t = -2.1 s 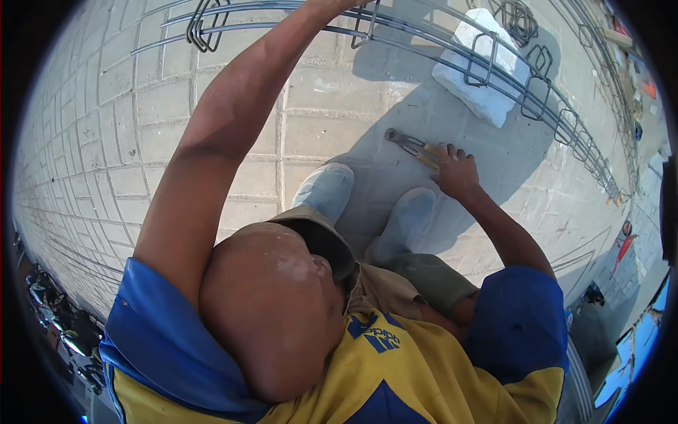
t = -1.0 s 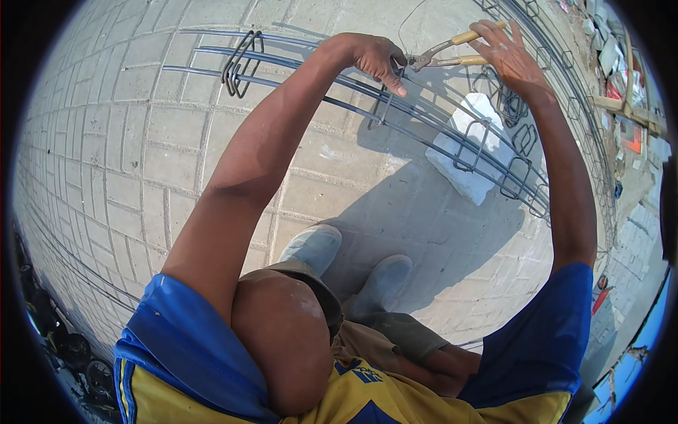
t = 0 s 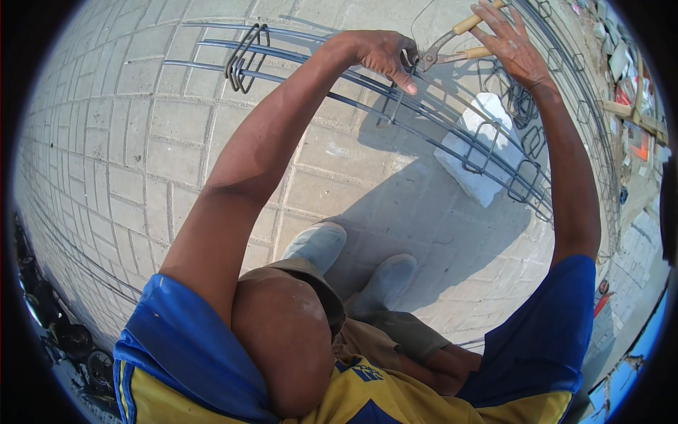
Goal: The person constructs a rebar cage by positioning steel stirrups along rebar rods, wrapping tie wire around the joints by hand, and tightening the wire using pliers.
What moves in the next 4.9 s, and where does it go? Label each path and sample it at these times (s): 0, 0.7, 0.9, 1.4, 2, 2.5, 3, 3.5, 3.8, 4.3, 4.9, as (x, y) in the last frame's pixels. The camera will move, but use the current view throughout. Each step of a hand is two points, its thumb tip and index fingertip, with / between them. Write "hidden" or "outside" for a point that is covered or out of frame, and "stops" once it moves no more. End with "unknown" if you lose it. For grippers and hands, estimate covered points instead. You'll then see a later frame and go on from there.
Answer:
wooden-handled pliers: (453, 43) (460, 54) (465, 70) (471, 78) (509, 50) (457, 79) (461, 65) (456, 64) (459, 66) (457, 68) (503, 42)
thin tie wire: (415, 25) (435, 32) (441, 47) (446, 39) hidden hidden hidden hidden hidden hidden (440, 39)
left hand: (412, 98)/(407, 58) (415, 97)/(405, 65) (417, 98)/(405, 64) (417, 98)/(415, 60) (506, 63)/(496, 49) (506, 104)/(510, 93) (518, 77)/(513, 55) (512, 78)/(508, 57) (511, 76)/(509, 56) (506, 79)/(505, 60) (482, 3)/outside
right hand: (481, 36)/(484, 23) (507, 56)/(514, 47) (513, 94)/(516, 80) (513, 101)/(509, 93) (536, 68)/(535, 51) (514, 126)/(513, 117) (537, 97)/(537, 87) (537, 93)/(536, 85) (540, 93)/(540, 73) (534, 98)/(533, 85) (555, 70)/(555, 66)

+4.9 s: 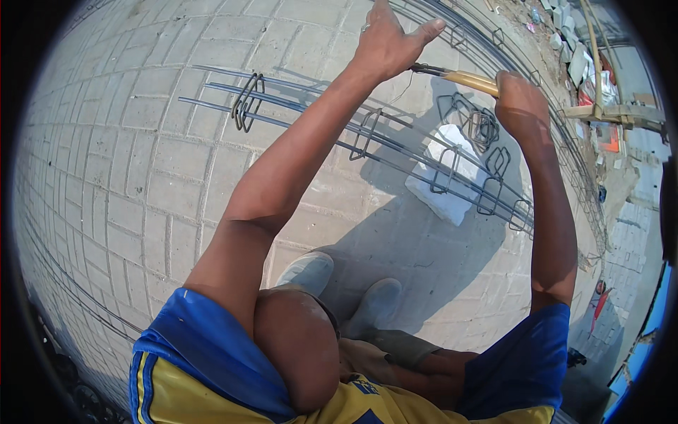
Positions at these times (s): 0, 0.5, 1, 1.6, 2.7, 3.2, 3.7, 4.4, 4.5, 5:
wooden-handled pliers: (458, 77) (516, 91) (476, 102) (371, 216) (350, 238) stops
rectangular steel stirrup: (251, 103) (251, 103) (251, 103) (251, 103) (278, 101) (276, 105) (276, 104) (271, 103) (288, 106) (281, 102)
rectangular steel stirrup: (244, 101) (244, 101) (244, 101) (244, 101) (260, 98) (256, 97) (242, 92) (149, 82) (160, 86) (438, 48)
thin tie wire: (408, 83) (490, 56) (470, 51) hidden hidden hidden hidden hidden hidden (266, 138)
left hand: (437, 48)/(412, 18) (512, 77)/(473, 50) (470, 50)/(446, 62) (356, 126)/(342, 133) (264, 81)/(258, 78) (248, 82)/(244, 62) (233, 79)/(231, 73) (157, 70)/(152, 76) (160, 70)/(154, 77) outside
right hand: (502, 91)/(503, 88) (550, 137)/(555, 127) (507, 142)/(507, 132) (410, 230)/(406, 212) (281, 89)/(289, 94) (279, 91)/(284, 101) (274, 88)/(287, 95) (283, 82)/(280, 86) (278, 88)/(278, 92) (285, 84)/(288, 85)

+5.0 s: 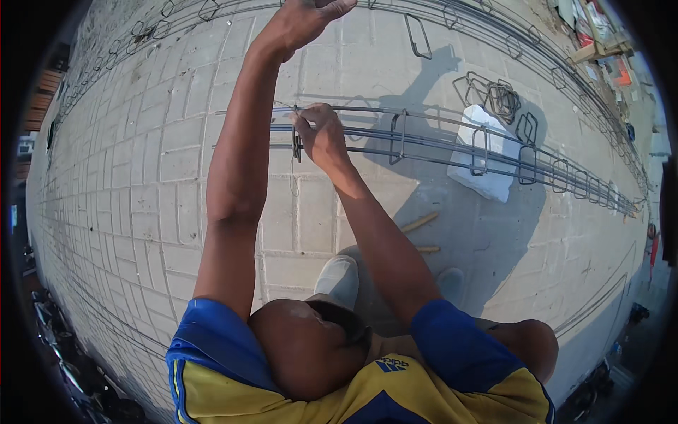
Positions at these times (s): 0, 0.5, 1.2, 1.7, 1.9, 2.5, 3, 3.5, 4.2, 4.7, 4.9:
rectangular steel stirrup: (297, 134) (281, 144) (288, 136) (302, 133) (296, 135) stops
rectangular steel stirrup: (418, 36) (453, 74) stops
thin tie wire: (293, 170) (285, 163) (272, 153) (310, 155) (297, 153) (297, 153) (289, 152) (290, 154) (294, 187) (285, 172) (285, 168)
left hand: (336, 4)/outside (283, 108)/(279, 96) (266, 111)/(271, 121) (308, 121)/(298, 127) (302, 125)/(292, 130) (300, 136)/(293, 137) (296, 131)/(286, 139) (292, 140)/(283, 142) stops
right hand: (294, 116)/(297, 117) (300, 141)/(292, 149) (274, 172)/(272, 172) (299, 160)/(309, 152) (289, 161)/(296, 152) (295, 158)/(296, 152) (293, 157)/(295, 151) (290, 157)/(291, 152) (293, 201)/(283, 201) (286, 165)/(274, 163) (286, 165)/(275, 163)

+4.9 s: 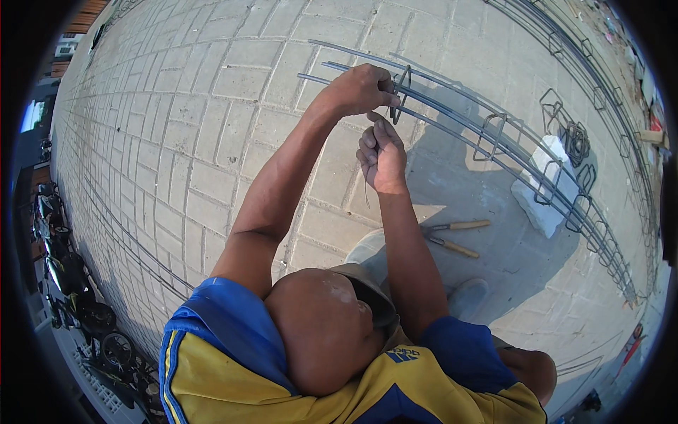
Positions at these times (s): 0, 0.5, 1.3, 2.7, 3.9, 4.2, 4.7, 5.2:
wooden-handled pliers: (449, 234) (449, 234) (449, 234) (449, 234) (520, 60) hidden hidden (474, 116)
rectangular steel stirrup: (400, 94) (405, 95) (402, 97) (399, 92) (383, 101) (404, 96) (400, 97) (396, 95)
thin tie wire: (377, 122) (413, 97) (409, 120) (375, 117) hidden hidden hidden hidden
left hand: (397, 101)/(385, 95) (399, 99)/(387, 97) (399, 108)/(390, 101) (376, 114)/(377, 105) (389, 121)/(388, 96) (398, 120)/(396, 95) (389, 126)/(394, 94) (391, 117)/(398, 90)
right hand: (380, 119)/(368, 113) (421, 92)/(430, 97) (402, 148)/(411, 141) (388, 119)/(379, 128) (542, 117)/(538, 88) unknown

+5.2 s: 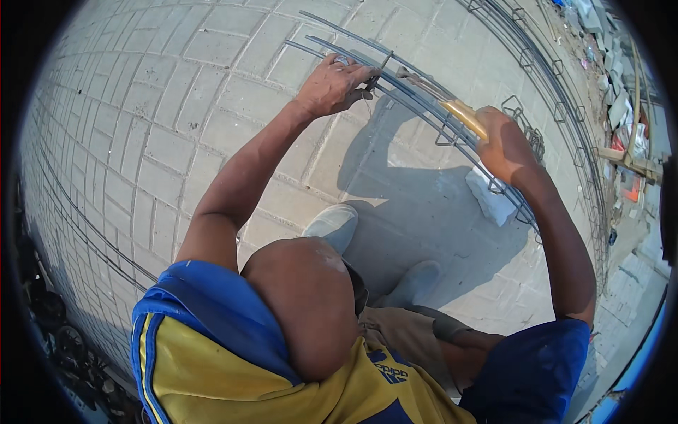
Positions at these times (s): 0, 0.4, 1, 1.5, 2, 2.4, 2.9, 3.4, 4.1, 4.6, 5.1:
wooden-handled pliers: (448, 104) (416, 125) (404, 128) (375, 152) (402, 143) (412, 137) (390, 142) (391, 139) (394, 140) (392, 151) (431, 144)
thin tie wire: hidden (380, 87) (371, 88) (375, 92) (364, 102) (372, 104) (375, 96) (363, 101) (384, 89) hidden hidden
left hand: (366, 94)/(378, 70) (374, 92)/(384, 70) (368, 91)/(376, 70) (367, 150)/(381, 145) (410, 155)/(414, 150) (418, 147)/(418, 142) (392, 159)/(392, 155) (397, 156)/(399, 153) (395, 165)/(401, 160) (360, 95)/(366, 107) (383, 92)/(359, 76)
right hand: (481, 142)/(481, 134) (441, 158)/(428, 149) (413, 156)/(416, 152) (375, 172)/(355, 177) (397, 175)/(399, 179) (421, 163)/(431, 158) (390, 179)/(410, 176) (398, 181)/(411, 176) (395, 184)/(384, 189) (398, 194)/(391, 177) (433, 176)/(431, 171)

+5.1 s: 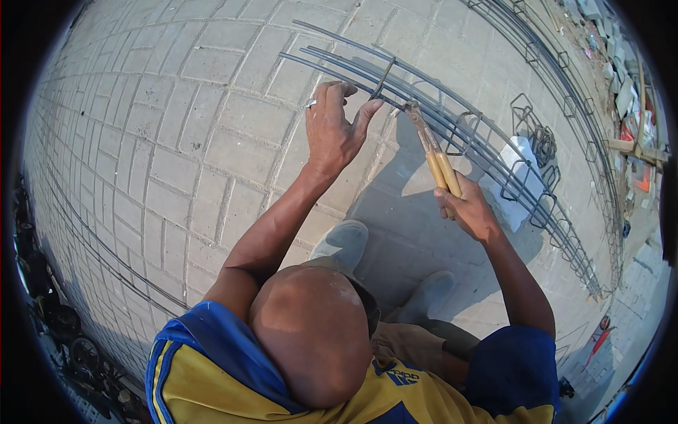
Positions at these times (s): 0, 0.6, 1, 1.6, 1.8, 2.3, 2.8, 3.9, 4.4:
wooden-handled pliers: (434, 155) (408, 212) (401, 220) (415, 229) stops
left hand: (381, 105)/(354, 89) (372, 99)/(359, 84) (369, 101)/(357, 87) (352, 83)/(331, 79) (342, 69)/(318, 68) (336, 58)/(316, 60) (387, 15)/outside (430, 195)/(422, 184) (373, 278)/(337, 264)
right hand: (438, 188)/(437, 182) (433, 224)/(431, 215) (425, 229)/(424, 218) (479, 285)/(479, 281) (479, 324)/(475, 321) (456, 356)/(451, 353) (450, 306)/(451, 304) (545, 311)/(551, 306) (497, 354)/(500, 349)

